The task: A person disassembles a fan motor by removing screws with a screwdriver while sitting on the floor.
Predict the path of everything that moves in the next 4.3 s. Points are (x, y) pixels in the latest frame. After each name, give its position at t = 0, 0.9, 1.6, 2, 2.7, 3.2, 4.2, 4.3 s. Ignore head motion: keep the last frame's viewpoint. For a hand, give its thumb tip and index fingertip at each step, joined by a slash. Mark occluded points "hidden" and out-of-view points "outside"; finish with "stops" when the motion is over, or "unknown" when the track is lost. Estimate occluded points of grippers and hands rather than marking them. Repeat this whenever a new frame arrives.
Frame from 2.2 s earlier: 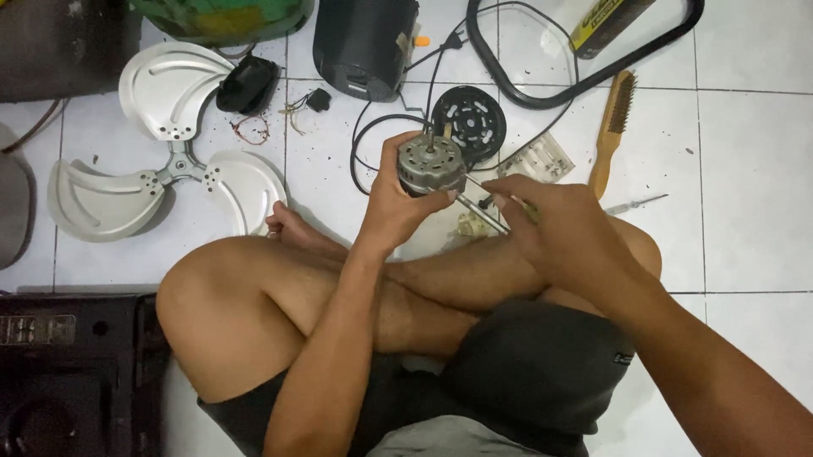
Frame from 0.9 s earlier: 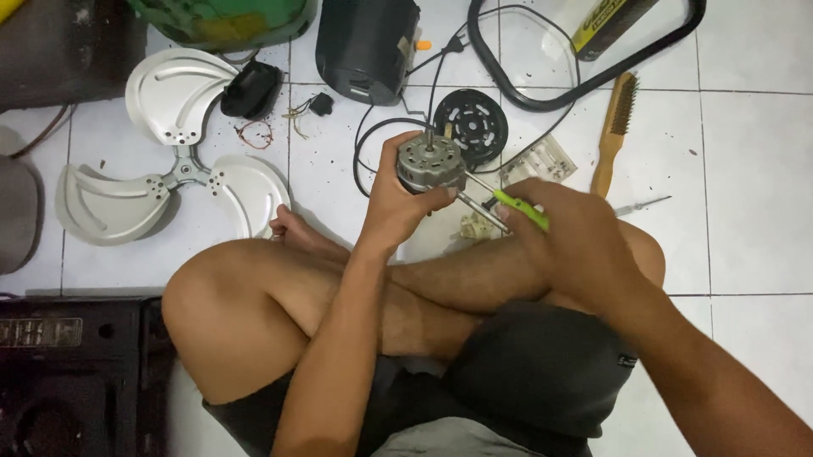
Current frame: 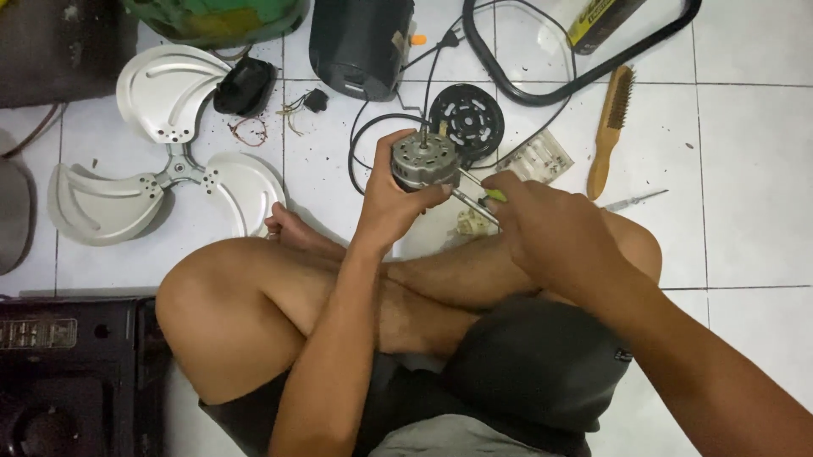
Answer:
green-handled screwdriver: (497, 194) (503, 197) (506, 198) (477, 185) (491, 190) (498, 195) (499, 200) (507, 200)
right hand: (499, 211)/(492, 186) (498, 178)/(484, 173) (496, 185)/(484, 173) (497, 205)/(487, 183) (503, 207)/(499, 188) (503, 191)/(496, 189) (504, 185)/(496, 189) (513, 181)/(500, 189)

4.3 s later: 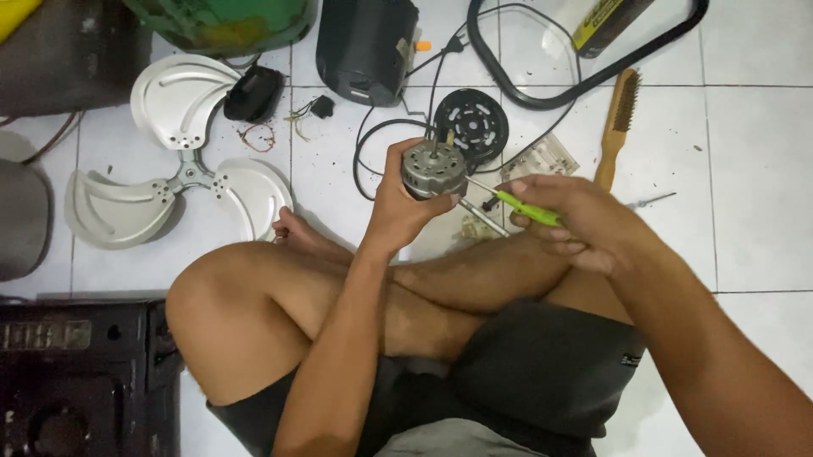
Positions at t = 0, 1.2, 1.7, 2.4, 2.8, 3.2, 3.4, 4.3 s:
silver metal fan motor: (433, 170) (426, 167) (423, 169) (416, 166) (415, 168) (416, 168) (417, 168) (427, 171)
green-handled screwdriver: (511, 201) (571, 173) (566, 173) (577, 176) (571, 173) (567, 173) (562, 168) (482, 177)
left hand: (459, 192)/(427, 138) (448, 176)/(414, 145) (448, 171)/(411, 143) (434, 162)/(399, 145) (434, 163)/(399, 144) (434, 163)/(399, 147) (433, 161)/(404, 146) (446, 180)/(423, 139)
right hand: (516, 182)/(504, 190) (570, 178)/(574, 171) (569, 178)/(567, 172) (572, 177)/(572, 171) (574, 179)/(574, 173) (574, 173)/(573, 169) (572, 171)/(567, 169) (495, 179)/(489, 168)

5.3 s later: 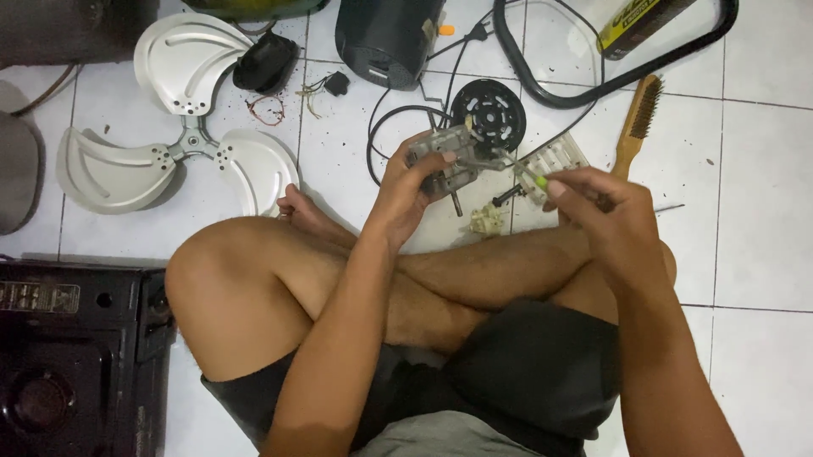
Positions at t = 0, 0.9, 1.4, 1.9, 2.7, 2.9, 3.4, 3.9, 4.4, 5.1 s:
silver metal fan motor: (443, 160) (443, 157) (444, 157) (444, 157) (441, 166) (442, 171) (443, 187) (445, 195) (440, 192) (435, 191)
green-handled screwdriver: (541, 183) (497, 208) (501, 206) (515, 205) (473, 192) (478, 189) (456, 206) (469, 208) (461, 208) (447, 210)
left hand: (456, 153)/(436, 130) (452, 151)/(435, 127) (457, 153)/(433, 126) (460, 154)/(433, 127) (455, 134)/(433, 135) (452, 133)/(430, 142) (433, 153)/(430, 168) (441, 159)/(423, 173) (435, 155)/(429, 174) (430, 153)/(427, 169)
right hand: (555, 187)/(548, 176) (509, 212)/(502, 208) (507, 212)/(508, 202) (513, 208)/(514, 197) (510, 205)/(487, 196) (507, 194)/(487, 195) (499, 203)/(487, 207) (478, 215)/(485, 213) (488, 213)/(480, 203) (488, 212)/(471, 198)

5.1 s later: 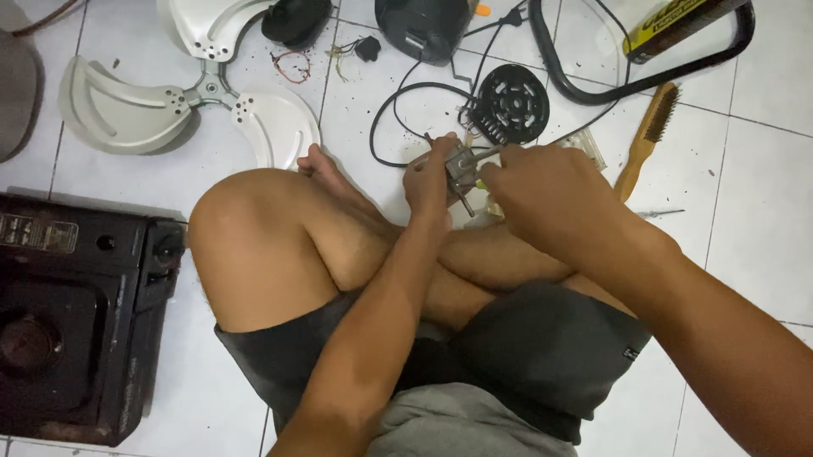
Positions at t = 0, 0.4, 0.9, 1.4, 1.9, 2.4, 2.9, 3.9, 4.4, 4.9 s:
green-handled screwdriver: (479, 184) (479, 186) (472, 186) (476, 188) (478, 166) (496, 168) (499, 171) (497, 167) (489, 170) (486, 176)
left hand: (461, 128)/(448, 148) (462, 135)/(450, 152) (459, 136)/(448, 159) (459, 136)/(436, 160) (469, 141)/(457, 157) (483, 135)/(453, 150) (481, 145)/(463, 155) (473, 144)/(464, 155) (470, 145)/(462, 156) (477, 154)/(458, 161)
right hand: (521, 189)/(503, 175) (488, 182)/(515, 191) (533, 186)/(498, 171) (493, 189)/(509, 188) (524, 160)/(497, 165) (519, 164)/(511, 152) (519, 177)/(516, 147) (511, 166)/(523, 153) (510, 156)/(527, 158) (512, 159)/(522, 164)

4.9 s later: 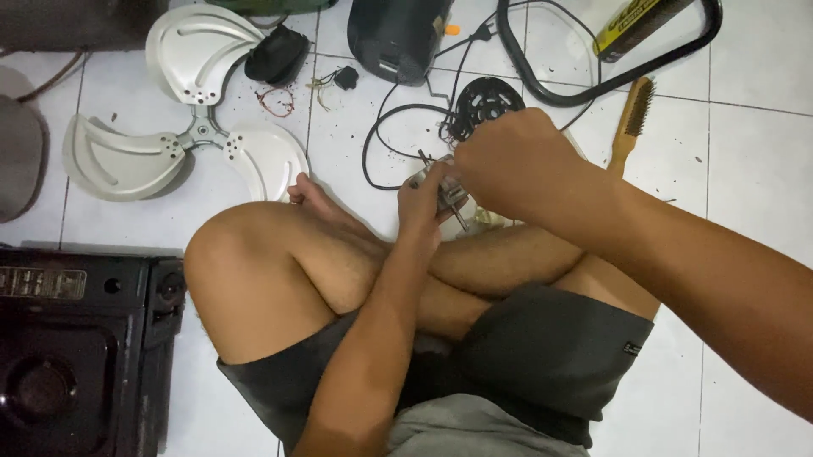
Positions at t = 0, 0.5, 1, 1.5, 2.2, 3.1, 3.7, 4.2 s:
right hand: (485, 167)/(495, 171) (479, 178)/(487, 172) (484, 188)/(482, 174) (472, 187)/(479, 168) (481, 186)/(480, 170) (486, 185)/(485, 173) (482, 181)/(492, 176) (496, 187)/(474, 167)

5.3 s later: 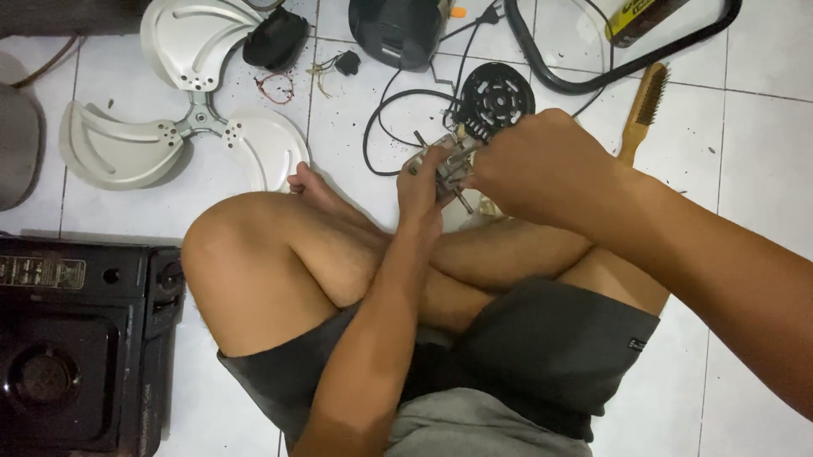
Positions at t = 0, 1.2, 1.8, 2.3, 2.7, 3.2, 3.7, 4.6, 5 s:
green-handled screwdriver: (467, 176) (482, 172) (483, 171) (477, 174) (480, 174) (472, 177) (476, 172) (494, 152) (479, 150)
left hand: (448, 143)/(434, 149) (448, 144)/(438, 151) (448, 142)/(437, 150) (452, 138)/(438, 147) (451, 141)/(436, 149) (453, 140)/(436, 147) (452, 141)/(435, 150) (445, 145)/(453, 144) (446, 132)/(443, 145)
right hand: (500, 169)/(515, 177) (496, 176)/(511, 160) (490, 174)/(503, 156) (493, 177)/(497, 159) (492, 180)/(501, 162) (481, 188)/(491, 166) (486, 179)/(506, 157) (515, 169)/(521, 132) (471, 154)/(475, 142)

